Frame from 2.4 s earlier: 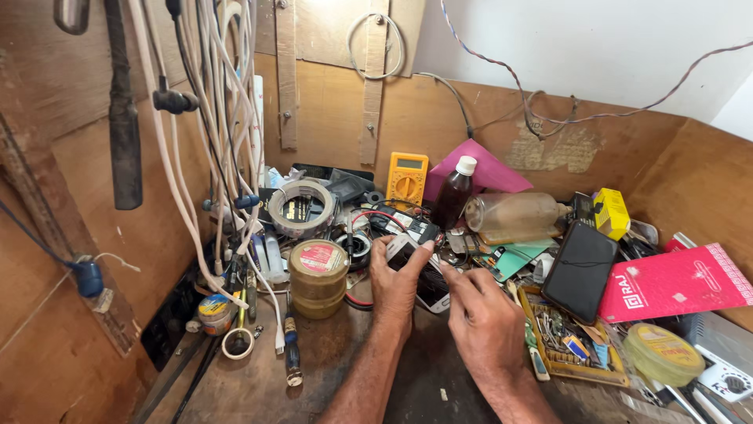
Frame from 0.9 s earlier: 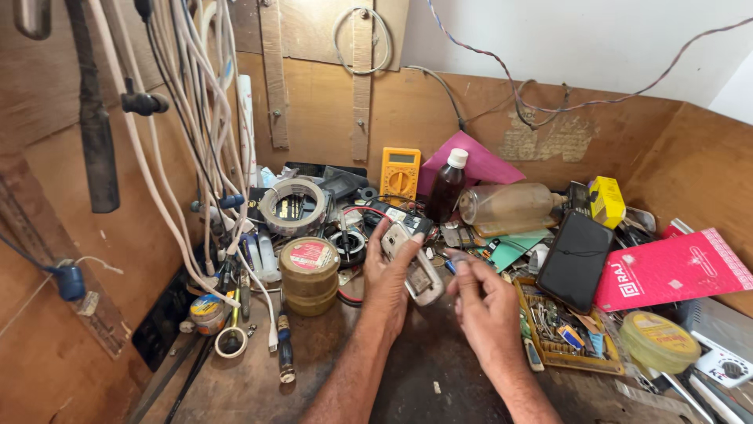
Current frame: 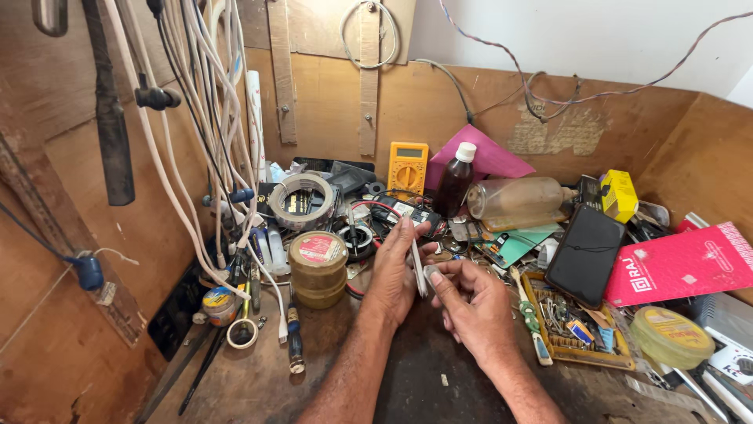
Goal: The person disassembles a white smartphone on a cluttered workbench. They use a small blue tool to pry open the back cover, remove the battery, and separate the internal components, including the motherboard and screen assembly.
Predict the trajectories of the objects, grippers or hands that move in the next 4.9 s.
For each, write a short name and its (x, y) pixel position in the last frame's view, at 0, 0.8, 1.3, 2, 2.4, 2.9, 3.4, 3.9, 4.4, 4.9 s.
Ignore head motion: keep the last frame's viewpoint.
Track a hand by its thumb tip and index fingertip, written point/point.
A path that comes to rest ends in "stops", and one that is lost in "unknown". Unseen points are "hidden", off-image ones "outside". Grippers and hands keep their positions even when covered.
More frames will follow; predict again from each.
small utility knife with white handle and bluish blade: (445, 286) (449, 290) (449, 291) (444, 288) (443, 287) (437, 296) (431, 299) (437, 299) (436, 295) (444, 291)
left hand: (402, 222)/(416, 218) (392, 224)/(412, 218) (394, 225)/(411, 216) (392, 226)/(409, 210) (390, 226)/(409, 211) (390, 228)/(404, 211) (393, 229)/(398, 212) stops
right hand: (434, 277)/(430, 273) (429, 280)/(425, 272) (425, 282)/(422, 276) (421, 281)/(418, 281) (415, 278)/(412, 278) (417, 284)/(420, 273) (417, 289)/(420, 275) (426, 282)/(422, 280) (417, 284)/(420, 271) (422, 285)/(423, 273)

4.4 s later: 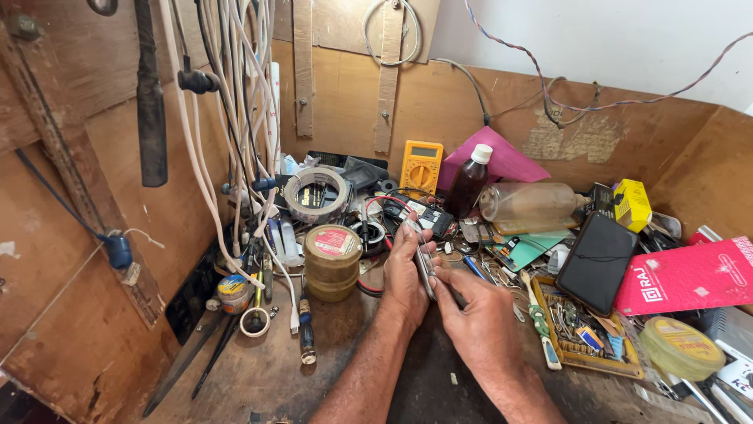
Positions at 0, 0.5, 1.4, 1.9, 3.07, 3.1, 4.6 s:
white smartphone (screen and motherboard assembly): (424, 264) (424, 263) (435, 263) (446, 263) stops
small utility knife with white handle and bluish blade: (453, 294) (461, 291) (475, 286) (481, 278) (462, 271) (462, 271) (468, 266)
left hand: (407, 228)/(414, 212) (409, 226)/(412, 212) (421, 226)/(415, 216) (437, 237)/(428, 213) (430, 232)/(429, 216) stops
right hand: (434, 282)/(438, 270) (440, 284)/(441, 272) (459, 279)/(460, 269) (461, 267)/(463, 254) (450, 257)/(449, 256) (450, 257)/(449, 256) (461, 257)/(462, 255)

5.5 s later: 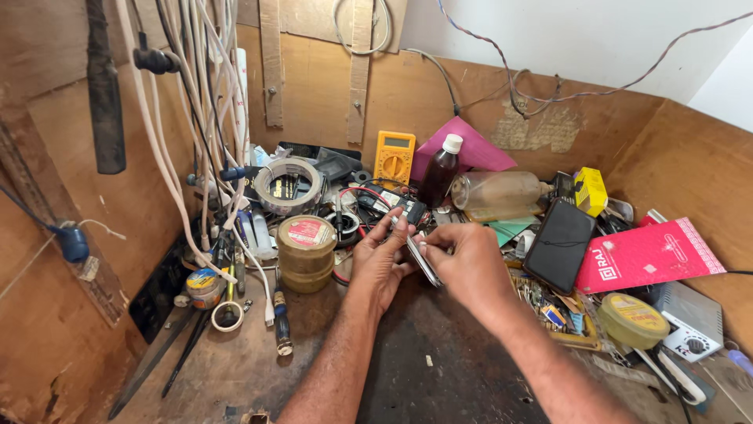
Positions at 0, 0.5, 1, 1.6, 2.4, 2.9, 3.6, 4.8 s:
white smartphone (screen and motherboard assembly): (419, 257) (415, 246) (419, 246) (424, 253) (426, 257) (425, 257) (417, 244) (417, 240)
left hand: (402, 221)/(401, 210) (404, 219)/(401, 208) (407, 217)/(406, 208) (402, 217)/(406, 209) (403, 220)/(407, 210) (403, 220)/(407, 211) (408, 220)/(409, 209) (419, 226)/(410, 209)

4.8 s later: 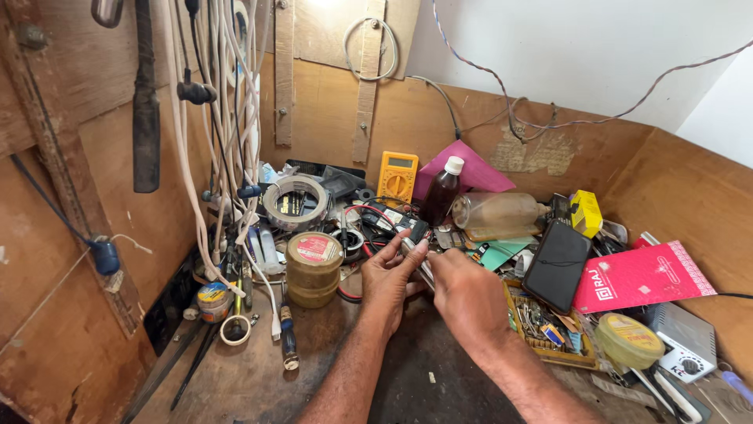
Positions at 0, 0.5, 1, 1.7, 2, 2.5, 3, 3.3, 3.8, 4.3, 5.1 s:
white smartphone (screen and motherboard assembly): (420, 261) (435, 275) (430, 271) (424, 253) (421, 258) (411, 260) (412, 261) (411, 262) (414, 264) (412, 265) (419, 269)
small utility knife with white handle and bluish blade: hidden (452, 279) (486, 276) (470, 288) (470, 286) (467, 279) (472, 287) (469, 286) (469, 286) (471, 285) (473, 304)
left hand: (423, 247)/(414, 230) (431, 250)/(422, 228) (424, 246)/(416, 226) (397, 239)/(397, 222) (424, 240)/(417, 236) (418, 245)/(385, 234) (422, 246)/(383, 234) (424, 245)/(384, 235) (429, 250)/(388, 236) (426, 252)/(389, 230) (425, 256)/(396, 230)
right hand: (434, 270)/(429, 257) (445, 266)/(446, 266) (478, 264)/(480, 266) (460, 271)/(454, 271) (448, 280)/(459, 277) (460, 276)/(461, 263) (457, 279)/(459, 271) (458, 280)/(462, 270) (459, 281)/(463, 272) (464, 281)/(467, 272) (458, 286)/(453, 266)

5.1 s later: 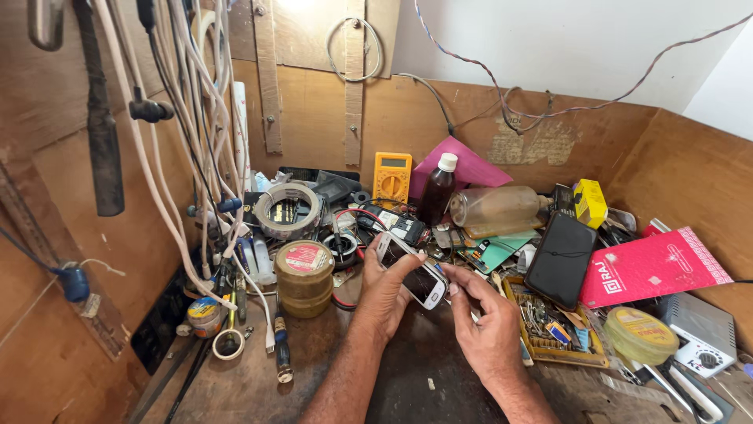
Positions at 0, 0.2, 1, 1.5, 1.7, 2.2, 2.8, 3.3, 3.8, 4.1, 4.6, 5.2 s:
small utility knife with white handle and bluish blade: (468, 304) (468, 306) (464, 311) (462, 307) (462, 307) (462, 309) (462, 312) (463, 312) (476, 308) (474, 324) stops
left hand: (418, 258)/(389, 232) (417, 258)/(392, 230) (437, 271)/(411, 235) (442, 277)/(422, 240) (441, 278)/(419, 241) (442, 281)/(426, 245) (441, 283)/(421, 242) (438, 284)/(422, 241) (445, 292)/(411, 236) (443, 291)/(420, 233) (445, 292)/(425, 233) (444, 294)/(416, 238)
right hand: (451, 287)/(446, 266) (450, 289)/(446, 264) (447, 298)/(458, 258) (448, 296)/(456, 256) (449, 293)/(455, 256) (447, 295)/(456, 260) (448, 294)/(460, 261) (447, 295)/(460, 260) (459, 281)/(464, 256) (441, 264)/(436, 238) (427, 248)/(416, 230) (428, 233)/(427, 227)

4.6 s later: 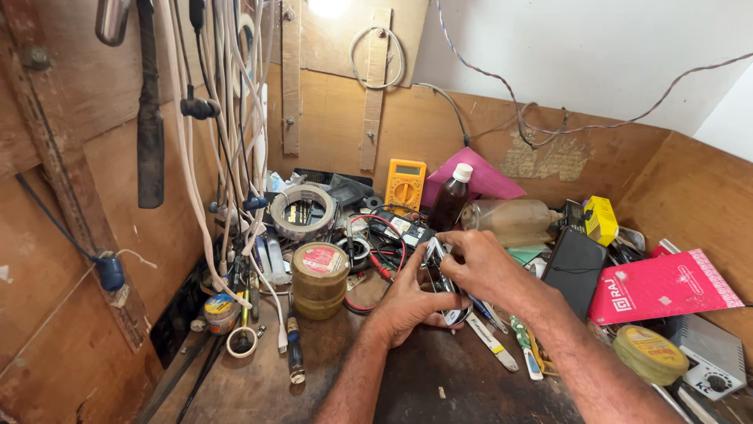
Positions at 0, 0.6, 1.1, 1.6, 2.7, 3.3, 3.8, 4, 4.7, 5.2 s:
white smartphone (screen and motherboard assembly): (440, 280) (439, 283) (440, 282) (435, 291) (429, 287) (424, 283) (414, 277) stops
white phone back housing: (451, 277) (453, 281) (453, 277) (463, 280) (488, 282) (473, 286) (462, 281) (459, 278) (459, 281) (461, 285)
left hand: (462, 303)/(441, 243) (460, 305)/(431, 247) (460, 303)/(429, 243) (448, 276)/(450, 254) (411, 253)/(439, 255) (453, 283)/(438, 263) (445, 278)/(431, 263) (439, 277)/(428, 263) (431, 266)/(427, 266) (431, 269)/(426, 266)
right hand: (446, 258)/(434, 239) (446, 243)/(444, 237) (459, 268)/(459, 262) (485, 277)/(479, 275) (504, 286)/(514, 270) (485, 294)/(487, 277) (484, 291)/(495, 272) (468, 295)/(484, 291) (450, 310)/(482, 291) (455, 310)/(486, 285)

